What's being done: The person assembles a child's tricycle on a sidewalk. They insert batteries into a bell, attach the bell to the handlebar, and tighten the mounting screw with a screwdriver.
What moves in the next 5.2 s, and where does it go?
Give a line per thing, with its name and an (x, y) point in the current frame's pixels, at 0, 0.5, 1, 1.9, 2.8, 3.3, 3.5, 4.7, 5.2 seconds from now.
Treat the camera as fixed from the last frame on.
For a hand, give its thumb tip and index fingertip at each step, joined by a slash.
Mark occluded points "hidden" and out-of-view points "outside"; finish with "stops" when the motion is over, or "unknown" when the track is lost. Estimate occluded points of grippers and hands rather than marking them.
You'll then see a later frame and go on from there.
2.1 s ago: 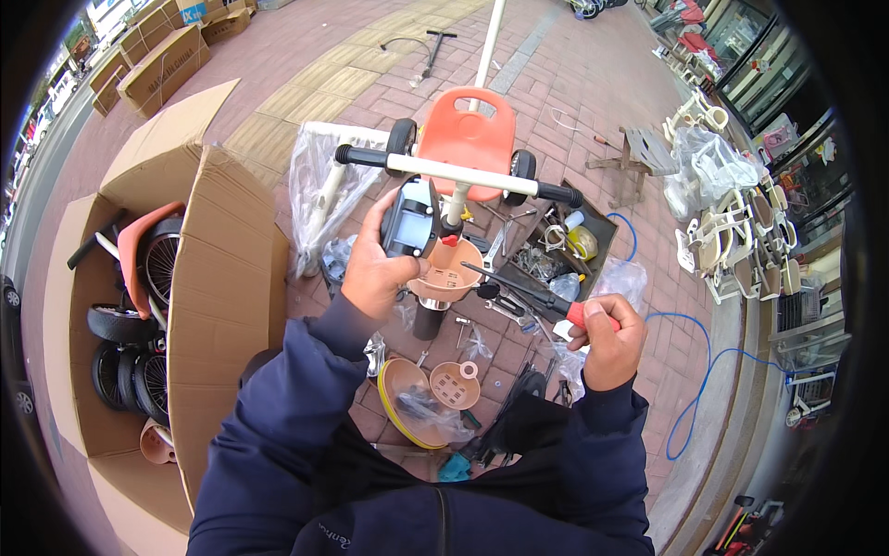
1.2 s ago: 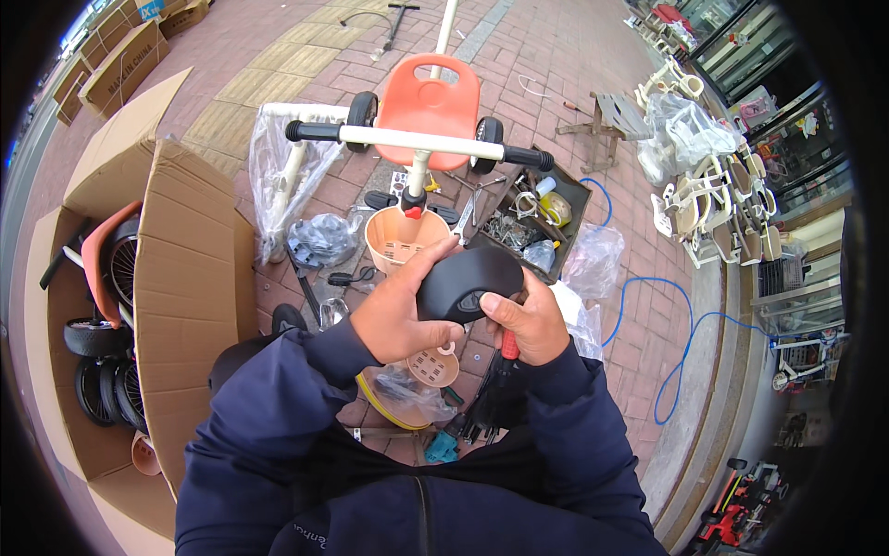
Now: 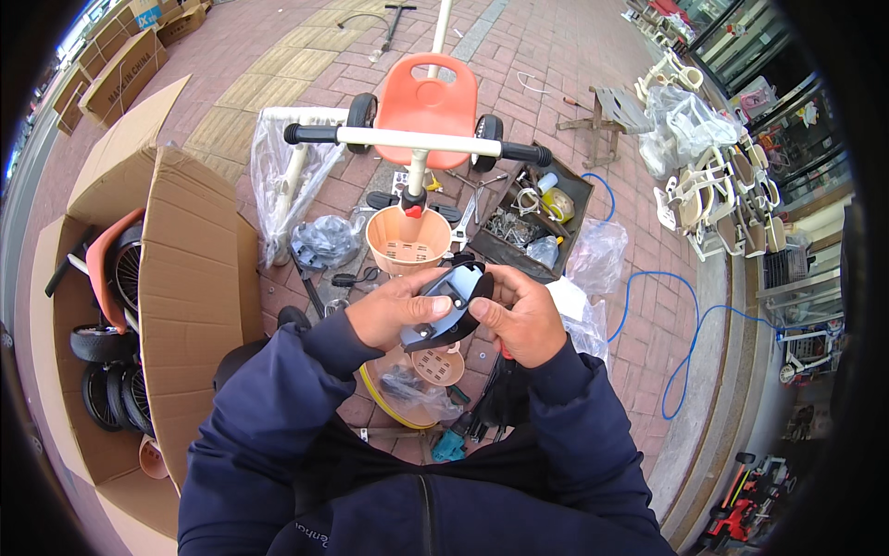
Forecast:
black and blue bell: (447, 304) (430, 277) (434, 281) (361, 213) stops
red-handled screwdriver: (506, 361) (569, 307) (558, 308) (511, 266) (510, 265) (515, 263) (514, 264) (496, 282) (498, 278)
left hand: (446, 303)/(467, 276) (451, 286)/(423, 268) (457, 292)/(418, 272) (394, 233)/(337, 200) (397, 233)/(338, 202) (403, 235)/(343, 205) (403, 235)/(344, 207) (397, 221)/(337, 207) (396, 223)/(343, 211)
right hand: (471, 302)/(477, 273) (655, 307)/(678, 266) (638, 306)/(656, 262) (528, 288)/(550, 258) (536, 266)/(538, 268) (543, 284)/(562, 240) (541, 284)/(560, 239) (523, 296)/(537, 279) (519, 299)/(540, 258)

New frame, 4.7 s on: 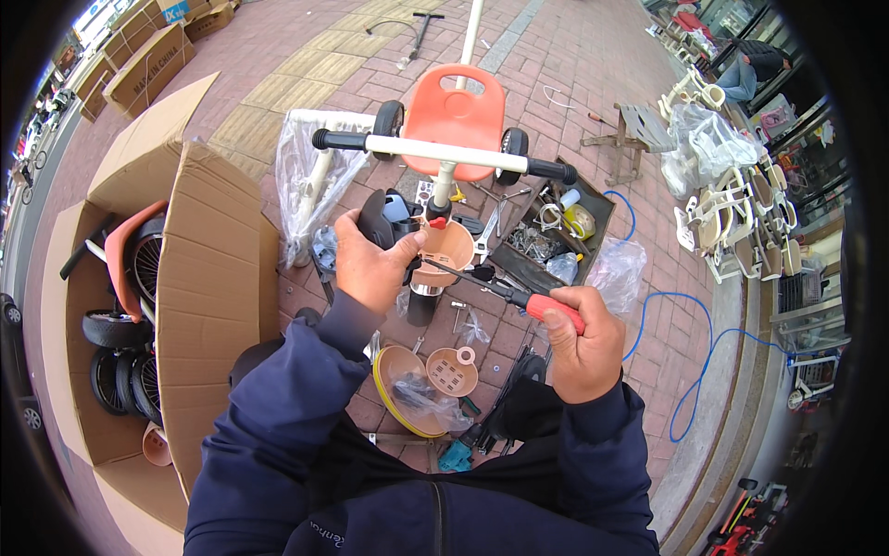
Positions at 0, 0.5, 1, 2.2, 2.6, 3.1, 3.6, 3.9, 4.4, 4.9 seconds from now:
black and blue bell: (386, 220) (389, 221) (389, 222) (420, 225) (400, 245) (424, 240) (451, 268) (453, 257) (428, 255) (418, 227)
red-handled screwdriver: (517, 297) (519, 294) (521, 290) (534, 327) (460, 268) (484, 280) (469, 311) (457, 335) (429, 388) (479, 343)
left hand: (422, 231)/(363, 213) (421, 233)/(368, 218) (423, 233)/(365, 218) (426, 211)/(430, 219) (406, 222)/(417, 235) (434, 225)/(419, 225) (468, 262)/(452, 255) (469, 254)/(451, 242) (445, 239)/(430, 235) (413, 208)/(425, 205)
right hand: (543, 312)/(557, 296) (539, 315)/(561, 276) (543, 319)/(563, 268) (581, 336)/(641, 254) (431, 269)/(432, 249) (476, 235)/(471, 230) (481, 260)/(475, 244) (487, 252)/(487, 243) (326, 535)/(316, 514) (475, 272)/(462, 259)

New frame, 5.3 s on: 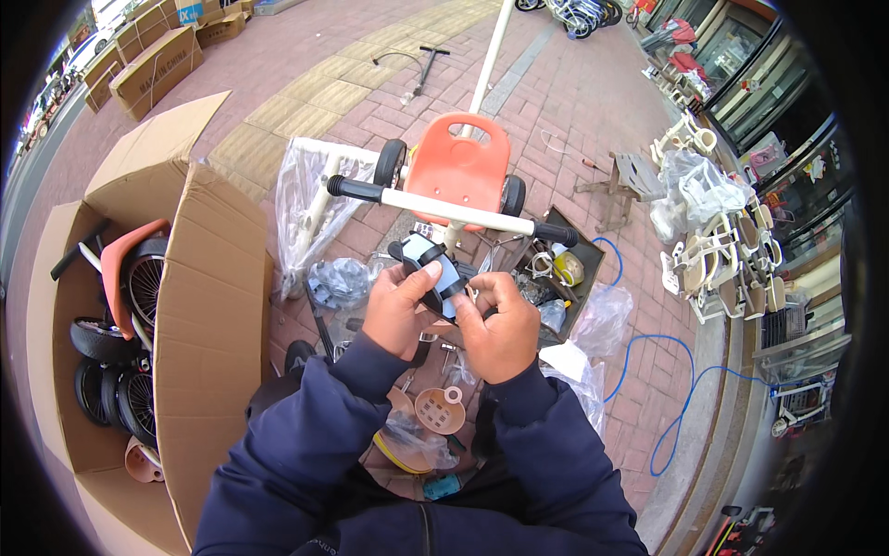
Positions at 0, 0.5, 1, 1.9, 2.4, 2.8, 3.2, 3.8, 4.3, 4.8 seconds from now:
black and blue bell: (435, 274) (454, 273) (457, 269) (456, 262) (480, 252) (492, 238) (498, 233) (494, 233) (494, 253) (486, 233)
left hand: (430, 265)/(434, 265) (447, 257)/(439, 237) (442, 238)/(447, 235) (434, 222)/(458, 213) (455, 216)/(473, 209) (454, 216)/(461, 213) (461, 220)/(456, 225) (445, 229)/(451, 235) (438, 217)/(446, 208) (450, 265)/(460, 231)
right hand: (460, 300)/(473, 283) (489, 260)/(484, 248) (494, 243)/(489, 230) (500, 232)/(493, 222) (506, 216)/(491, 209) (505, 213)/(501, 218) (517, 224)/(524, 184) (511, 249)/(527, 214) (515, 277)/(533, 241) (511, 262)/(527, 222)

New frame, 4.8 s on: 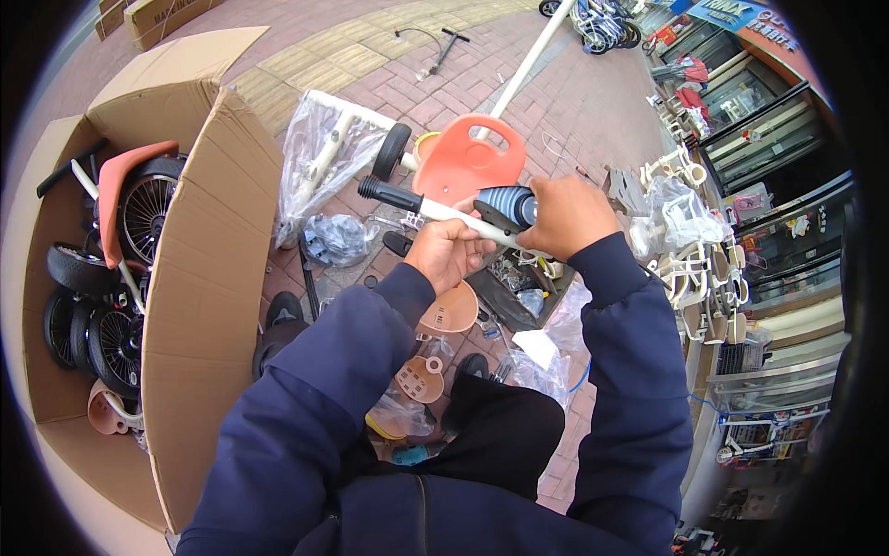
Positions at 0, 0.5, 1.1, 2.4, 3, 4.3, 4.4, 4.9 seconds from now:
black and blue bell: (508, 208) (511, 204) (506, 211) (493, 200) (496, 199) (483, 202) stops
red-handled screwdriver: hidden hidden (651, 263) hidden hidden (477, 290) (479, 290) (501, 275)
left hand: (470, 232)/(480, 204) (477, 228)/(478, 206) (477, 222)/(481, 221) (487, 227)/(479, 181) (479, 227)/(489, 179) (470, 232)/(478, 184) stops
right hand: (527, 238)/(545, 207) (531, 233)/(546, 197) (531, 238)/(545, 206) (514, 248)/(524, 247) (507, 238)/(513, 245) (492, 226)/(469, 232) (492, 228)/(469, 232) (478, 223)/(467, 196)

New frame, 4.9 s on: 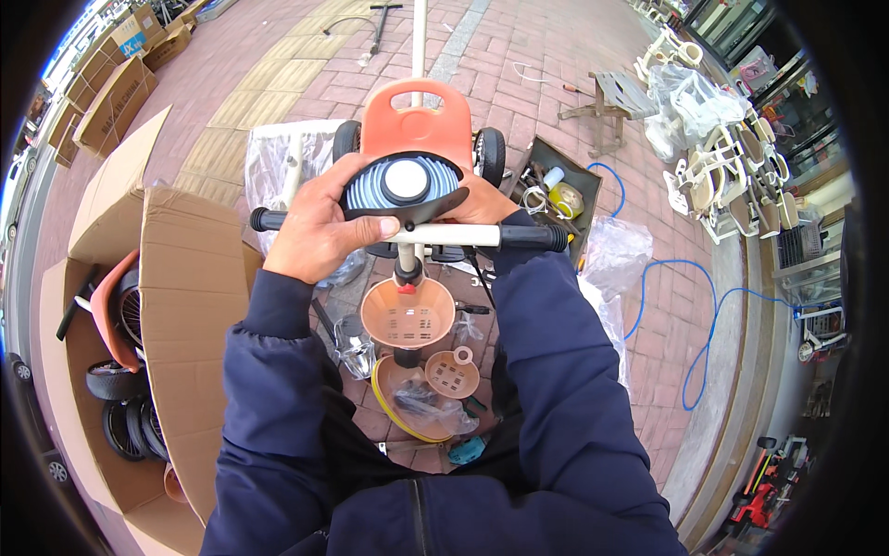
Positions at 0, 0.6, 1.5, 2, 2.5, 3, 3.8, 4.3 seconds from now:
black and blue bell: (403, 188) (411, 223) (427, 184) (395, 173) (299, 214) (210, 241) stops
red-handled screwdriver: (471, 257) (496, 273) (543, 252) (541, 279) hidden hidden (478, 363) (421, 343)
white tricycle with orange seat: (413, 195) (413, 195) (416, 152) (412, 150) (388, 199) (398, 207) (404, 187) (407, 190)
left hand: (396, 229)/(388, 169) (379, 263)/(394, 193) (388, 216)/(376, 205) (362, 165)/(372, 169) (267, 183)/(283, 182) (242, 251)/(267, 242) (414, 263)/(440, 267) (399, 255)/(413, 255)
right hand: (417, 210)/(400, 181) (449, 236)/(429, 228) (559, 169)/(550, 156) (523, 187)/(513, 204) (363, 340)/(392, 342) (317, 358)/(349, 354) (431, 291)/(417, 281) (429, 261)/(422, 273)

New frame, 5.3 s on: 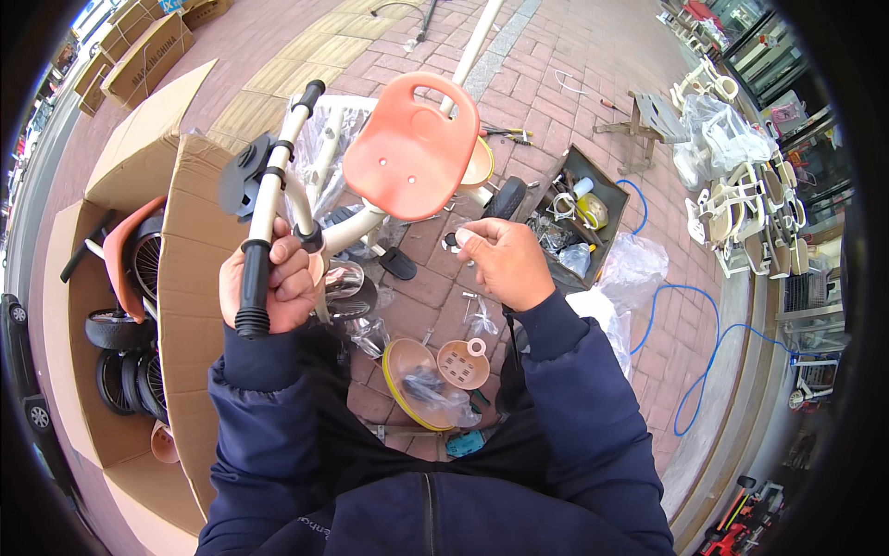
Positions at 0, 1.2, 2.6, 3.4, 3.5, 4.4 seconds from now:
red-handled screwdriver: (299, 243) (251, 265) hidden (502, 255) (493, 259) (446, 264)
white tricycle with orange seat: (393, 199) (365, 203) (418, 257) (412, 250) stops
small metal screw: (457, 234) hidden hidden (385, 263) (379, 271) (335, 255)
left hand: (263, 229)/(282, 217) (229, 269)/(247, 266) (265, 263)/(278, 256) (365, 268)/(377, 262) (365, 271)/(379, 258) (331, 254)/(335, 243)
right hand: (462, 234)/(462, 235) (458, 129)/(468, 127) (521, 232)/(535, 226) (566, 230)/(544, 215) (561, 229)/(538, 215) (483, 250)/(475, 250)

